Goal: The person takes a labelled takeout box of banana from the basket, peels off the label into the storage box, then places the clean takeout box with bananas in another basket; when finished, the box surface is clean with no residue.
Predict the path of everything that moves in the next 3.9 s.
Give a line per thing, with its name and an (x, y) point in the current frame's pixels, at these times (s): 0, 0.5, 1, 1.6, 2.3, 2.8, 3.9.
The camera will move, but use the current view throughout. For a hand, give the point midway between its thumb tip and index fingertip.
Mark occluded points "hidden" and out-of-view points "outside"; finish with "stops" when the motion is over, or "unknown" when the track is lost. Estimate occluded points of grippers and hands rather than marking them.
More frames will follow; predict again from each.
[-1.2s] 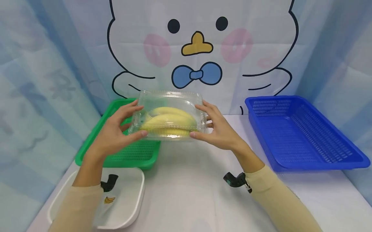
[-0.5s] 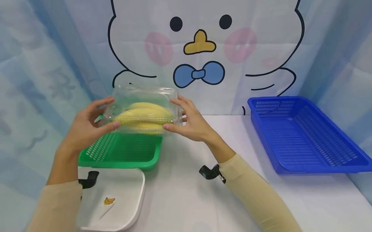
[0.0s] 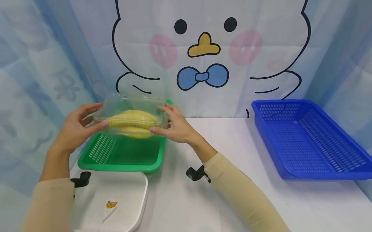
clear plastic takeout box of bananas: (133, 117) (129, 123) (131, 131) (133, 133) (137, 129) stops
left hand: (107, 115) (106, 120) (108, 125) (112, 131) (117, 131) (118, 134) (121, 130)
right hand: (156, 118) (151, 122) (150, 128) (151, 133) (152, 131) (152, 135) (156, 132)

